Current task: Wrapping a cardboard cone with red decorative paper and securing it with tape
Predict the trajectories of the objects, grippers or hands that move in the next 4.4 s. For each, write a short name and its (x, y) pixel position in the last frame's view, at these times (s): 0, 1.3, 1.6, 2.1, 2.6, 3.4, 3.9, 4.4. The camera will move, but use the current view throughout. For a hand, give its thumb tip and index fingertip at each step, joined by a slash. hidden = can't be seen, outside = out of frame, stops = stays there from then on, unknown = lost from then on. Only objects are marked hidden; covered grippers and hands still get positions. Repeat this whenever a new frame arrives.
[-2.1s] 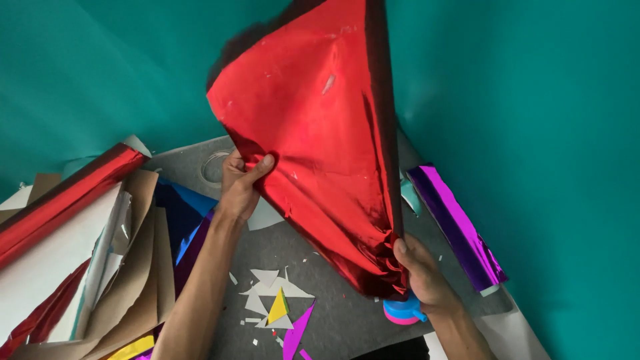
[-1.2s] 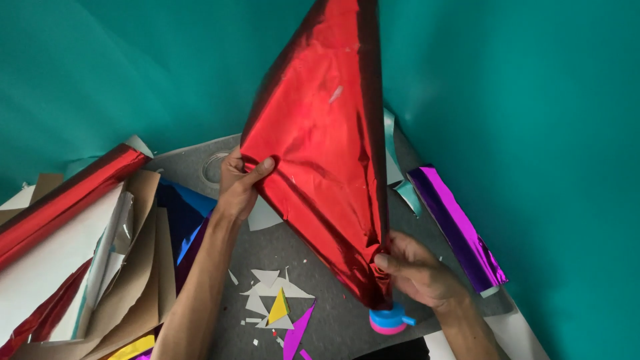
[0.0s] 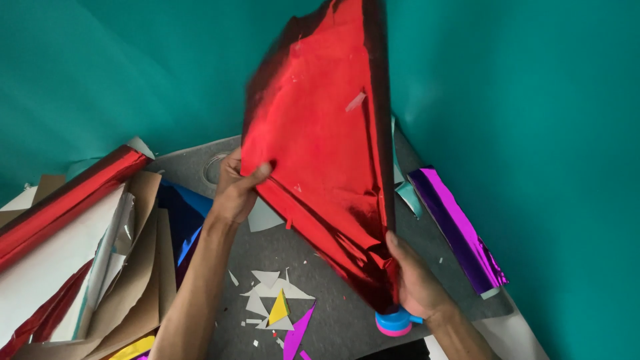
red foil-wrapped cone with blue mouthpiece: (330, 150) (337, 161) (343, 160) (333, 174) (336, 179) (352, 178) (300, 166) (286, 161)
left hand: (269, 168)/(270, 144) (272, 156)/(277, 140) (286, 157)/(289, 146) (287, 166)/(291, 157) (300, 169)/(306, 160) (320, 165)/(295, 150) (332, 192)/(320, 175) (317, 191)/(314, 186)
right hand: (387, 234)/(356, 221) (378, 264)/(356, 242) (379, 240)/(358, 217) (366, 248)/(349, 230) (353, 277)/(340, 242) (353, 281)/(363, 271) (325, 267)/(355, 198) (299, 281)/(345, 208)

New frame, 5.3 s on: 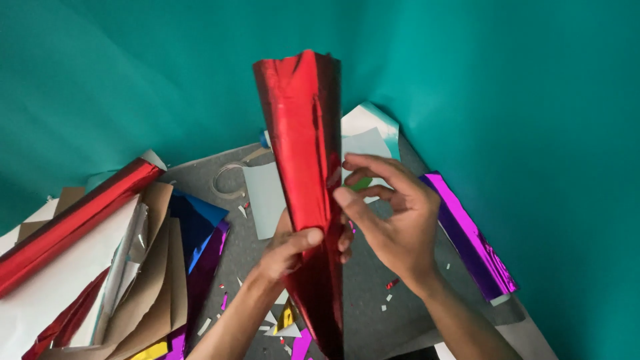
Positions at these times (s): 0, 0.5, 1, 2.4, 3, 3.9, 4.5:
red foil-wrapped cone with blue mouthpiece: (308, 185) (316, 188) (314, 187) (323, 189) (319, 190) (324, 189) (304, 184)
left hand: (320, 235)/(341, 212) (334, 238)/(350, 206) (337, 233)/(350, 206) (348, 242)/(353, 215) (345, 242)/(352, 213) (349, 242)/(352, 214) (330, 213)/(329, 191)
right hand: (339, 190)/(347, 159) (354, 178)/(354, 173) (352, 170)/(351, 168) (361, 179)/(363, 173) (358, 180)/(359, 171) (365, 177)/(365, 177) (353, 202)/(352, 202)

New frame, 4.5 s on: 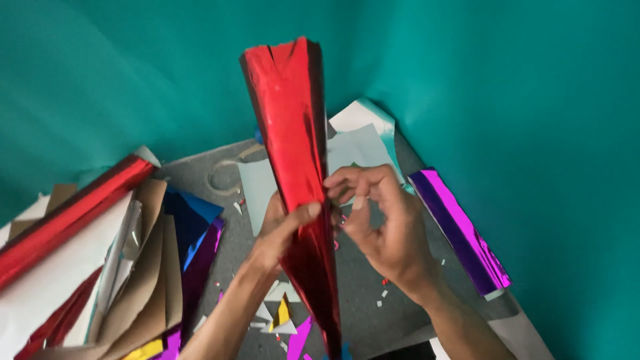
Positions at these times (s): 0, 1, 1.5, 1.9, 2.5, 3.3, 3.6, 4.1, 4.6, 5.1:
red foil-wrapped cone with blue mouthpiece: (300, 180) (308, 184) (292, 177) (289, 174) (273, 166) (264, 168) (258, 179) (262, 179) (260, 173) (256, 167)
left hand: (327, 209)/(326, 187) (331, 221)/(336, 207) (311, 209)/(321, 188) (305, 207)/(317, 187) (305, 177)/(297, 173) (256, 172)/(294, 144) (238, 154)/(260, 132) (246, 157)/(248, 128) (245, 158)/(247, 125) (234, 156)/(260, 132)
right hand: (349, 198)/(348, 198) (352, 179)/(352, 176) (377, 178)/(396, 176) (408, 193)/(387, 206) (300, 268)/(305, 271) (315, 289)/(318, 284) (309, 278)/(295, 278) (298, 266)/(288, 250) (296, 261)/(295, 257) (293, 262)/(283, 251)

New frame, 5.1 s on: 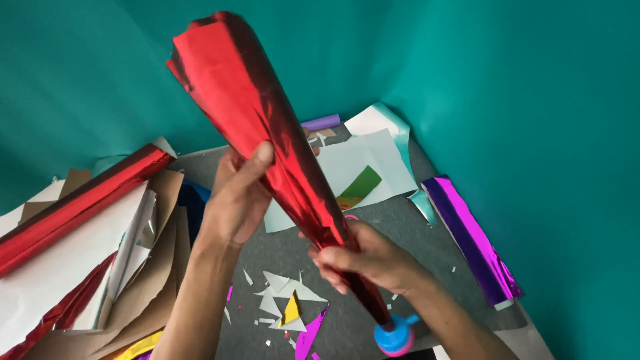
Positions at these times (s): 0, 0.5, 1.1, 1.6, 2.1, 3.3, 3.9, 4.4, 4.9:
red foil-wrapped cone with blue mouthpiece: (285, 162) (285, 147) (281, 149) (297, 141) (285, 143) (372, 90) (363, 105) (350, 125) (333, 136)
green and gold foil strip: (359, 188) (359, 188) (359, 188) (359, 188) (359, 188) (344, 194) (320, 153) (315, 173) (315, 173)
left hand: (269, 149)/(291, 128) (260, 156)/(262, 106) (290, 156)/(291, 121) (289, 166)/(271, 109) (297, 166)/(288, 128) (319, 211)/(326, 198) (307, 184)/(311, 143) (231, 211)/(229, 183) (237, 192)/(235, 188)
right hand: (315, 258)/(304, 247) (329, 252)/(322, 246) (302, 257)/(309, 256) (325, 245)/(313, 237) (313, 243)/(301, 238) (377, 139)/(355, 143) (371, 150)/(351, 155) (355, 157)/(340, 164) (340, 167)/(327, 174)

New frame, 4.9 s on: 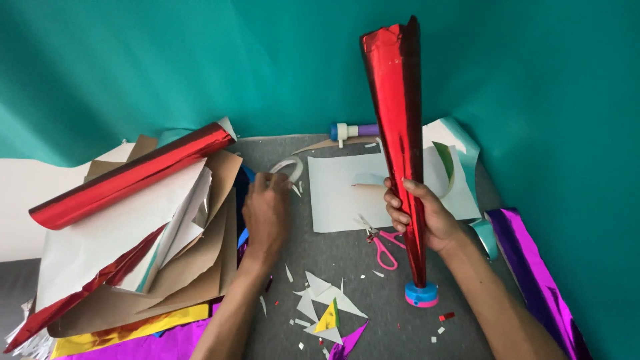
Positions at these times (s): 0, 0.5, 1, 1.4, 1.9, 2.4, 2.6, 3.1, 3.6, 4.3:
red foil-wrapped cone with blue mouthpiece: (402, 145) (403, 142) (363, 165) (346, 173) stops
white tape roll: (286, 173) (346, 190) (329, 211) (324, 213) (332, 212) (329, 218) stops
left hand: (290, 185)/(288, 182) (326, 202)/(335, 195) (325, 191)/(341, 200) (314, 184)/(315, 192) (324, 193)/(325, 186) (317, 200)/(320, 175) (308, 195)/(313, 172) (320, 202)/(330, 185) (334, 209)/(338, 206) (293, 189)/(262, 153)
right hand: (405, 180)/(387, 184) (403, 184)/(384, 188) (376, 203)/(361, 205) (366, 220)/(346, 216) (372, 225)/(351, 229) (375, 228)/(353, 232) (377, 229)/(354, 233) (380, 227)/(358, 230) stops

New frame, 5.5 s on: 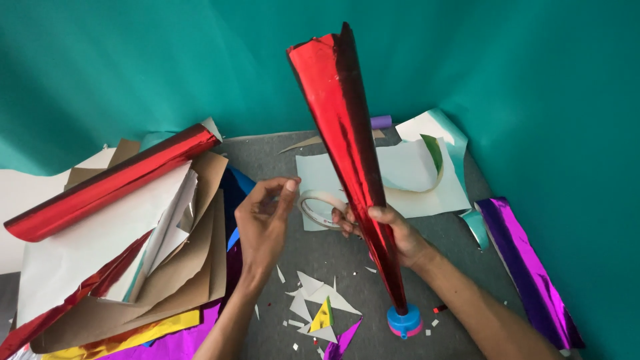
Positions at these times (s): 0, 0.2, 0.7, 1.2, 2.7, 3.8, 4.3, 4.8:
red foil-wrapped cone with blue mouthpiece: (352, 158) (347, 162) (327, 172) (357, 149) (343, 169) (348, 168) stops
white tape roll: (323, 210) (322, 211) (320, 208) (310, 211) (305, 216) (304, 220) (306, 237) (307, 242)
pink-handled scissors: hidden hidden hidden (372, 241) (372, 241) (372, 239) (371, 235) (359, 226)
left hand: (294, 184)/(297, 183) (300, 186)/(303, 186) (302, 189)/(296, 184) (296, 189)/(281, 171) (295, 190)/(282, 170) (299, 194)/(283, 170) (310, 207)/(298, 174) (312, 214)/(303, 176)
right hand: (370, 208)/(350, 211) (369, 212)/(349, 217) (356, 226)/(333, 225) (379, 214)/(348, 203) (370, 191)/(382, 157) (376, 250)/(372, 231) (383, 248)/(366, 221) (362, 249)/(355, 213)

